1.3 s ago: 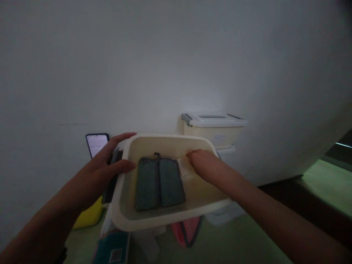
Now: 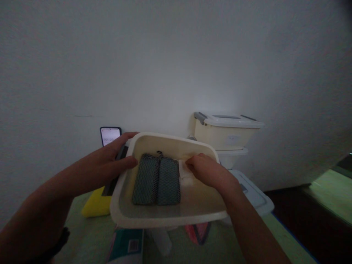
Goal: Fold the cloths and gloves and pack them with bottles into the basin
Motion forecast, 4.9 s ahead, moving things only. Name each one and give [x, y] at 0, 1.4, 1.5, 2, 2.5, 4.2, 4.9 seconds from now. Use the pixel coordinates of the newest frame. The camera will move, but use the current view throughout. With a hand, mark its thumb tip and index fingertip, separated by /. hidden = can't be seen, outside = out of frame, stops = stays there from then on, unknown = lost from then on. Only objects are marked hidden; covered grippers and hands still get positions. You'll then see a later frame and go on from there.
cream plastic basin: [169, 180] [170, 186] [168, 187] [168, 184] [173, 189] stops
white latex glove: [186, 169] [186, 170] [186, 171] [188, 171] [191, 175] [190, 172] [210, 166]
left hand: [140, 154]/[143, 134] [148, 161]/[151, 140] [148, 160]/[151, 141] [146, 158]/[150, 144] [149, 160]/[153, 145] [151, 159]/[154, 146] [148, 159]/[154, 148]
right hand: [193, 166]/[190, 172] [186, 174]/[188, 168] [186, 175]/[188, 168] [188, 173]/[190, 167] [190, 178]/[189, 170] [192, 174]/[193, 172] [188, 173]/[186, 172]

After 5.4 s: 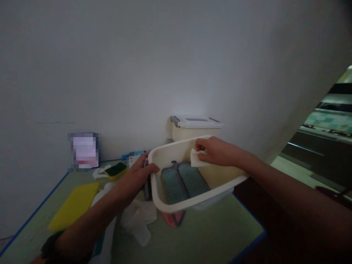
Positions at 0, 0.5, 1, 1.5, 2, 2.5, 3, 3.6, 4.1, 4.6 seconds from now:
cream plastic basin: [194, 175] [201, 175] [208, 175] stops
white latex glove: [197, 157] [200, 154] [135, 158] [127, 150] [106, 178] [108, 175] [120, 161] [130, 168] [129, 170] [129, 171]
right hand: [201, 155]/[198, 153] [203, 151]/[202, 148] [130, 153]/[136, 154] [125, 141]/[134, 137] [123, 152]/[120, 154] [129, 149]/[130, 153] [125, 153]/[127, 150] [135, 148]/[136, 145] [139, 154]/[128, 150] [138, 154]/[134, 151]

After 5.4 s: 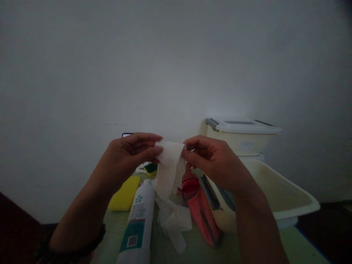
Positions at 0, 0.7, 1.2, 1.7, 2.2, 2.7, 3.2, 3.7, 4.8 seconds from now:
white latex glove: [169, 169] [168, 167] [163, 165] [159, 167] [161, 167] [165, 168] [161, 163] [156, 164] [159, 168]
left hand: [161, 150]/[162, 139] [161, 149]/[160, 140] [158, 144]/[155, 137] [154, 145]/[155, 136] [154, 147]/[154, 139] [156, 149]/[158, 138] [155, 148]/[153, 144] [155, 147]/[152, 141] [157, 145]/[152, 141]
right hand: [181, 152]/[179, 152] [182, 150]/[176, 147] [181, 150]/[174, 147] [176, 153]/[171, 149] [178, 151]/[171, 142] [178, 150]/[170, 144] [176, 151]/[173, 145] [173, 155]/[171, 149] [166, 156]/[165, 146]

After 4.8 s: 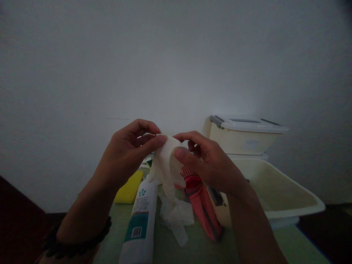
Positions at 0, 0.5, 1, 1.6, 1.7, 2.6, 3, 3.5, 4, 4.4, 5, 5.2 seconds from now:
white latex glove: [166, 162] [165, 163] [176, 161] [174, 161] [177, 160] [180, 155] [166, 158] [178, 158] [173, 148] [176, 151] [174, 149] [173, 148]
left hand: [165, 139]/[159, 136] [167, 141]/[160, 138] [174, 162]/[178, 156] [178, 170]/[184, 163] [179, 174]/[184, 172] [186, 166]/[185, 170] [175, 155]/[174, 160] [183, 166]/[183, 165] [179, 154]/[179, 158] [180, 156]/[181, 150] [173, 148]/[172, 134] [171, 146]/[170, 133]
right hand: [174, 151]/[172, 141] [177, 146]/[173, 145] [185, 138]/[178, 139] [181, 143]/[181, 140] [182, 143]/[181, 139] [185, 141]/[183, 137] [178, 153]/[172, 149] [185, 142]/[181, 137] [181, 139]/[182, 127] [185, 140]/[191, 116] [182, 138]/[177, 131] [176, 147]/[176, 134]

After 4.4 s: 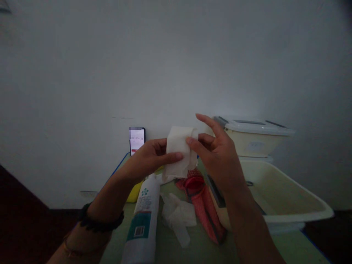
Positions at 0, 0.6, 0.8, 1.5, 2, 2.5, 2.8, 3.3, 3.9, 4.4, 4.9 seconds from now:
white latex glove: [180, 152] [178, 149] [177, 149] [175, 150] [175, 154] [174, 154] [173, 155] [171, 153] [172, 150] [176, 153] [183, 159]
left hand: [184, 157]/[185, 151] [177, 149]/[176, 135] [175, 147]/[174, 133] [172, 146]/[172, 134] [177, 151]/[176, 137] [174, 150]/[174, 138] [175, 148]/[175, 138] [177, 148]/[173, 135] [176, 146]/[174, 134] [178, 152]/[172, 131] [180, 154]/[182, 150]
right hand: [189, 140]/[195, 117] [186, 138]/[181, 132] [180, 147]/[179, 135] [187, 148]/[182, 132] [183, 150]/[188, 142] [182, 152]/[190, 145] [182, 151]/[192, 147] [180, 152]/[186, 142] [187, 139]/[186, 140] [188, 136]/[185, 137] [188, 141]/[189, 128]

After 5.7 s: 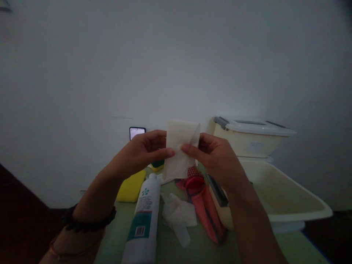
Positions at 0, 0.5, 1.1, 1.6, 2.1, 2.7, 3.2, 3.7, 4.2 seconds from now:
white latex glove: [181, 149] [175, 162] [177, 155] [178, 154] [179, 152] [177, 150] [175, 148] [173, 151] [175, 150]
left hand: [176, 150]/[177, 144] [169, 146]/[170, 143] [167, 142]/[165, 138] [167, 144]/[168, 146] [168, 143]/[173, 137] [177, 147]/[173, 145] [176, 143]/[174, 140] [178, 140]/[174, 140] [177, 162]/[176, 144]
right hand: [181, 147]/[179, 143] [187, 151]/[180, 148] [196, 141]/[181, 134] [183, 141]/[186, 128] [185, 140]/[185, 135] [189, 136]/[186, 136] [188, 139]/[190, 134] [181, 141]/[179, 136] [180, 144]/[178, 149]

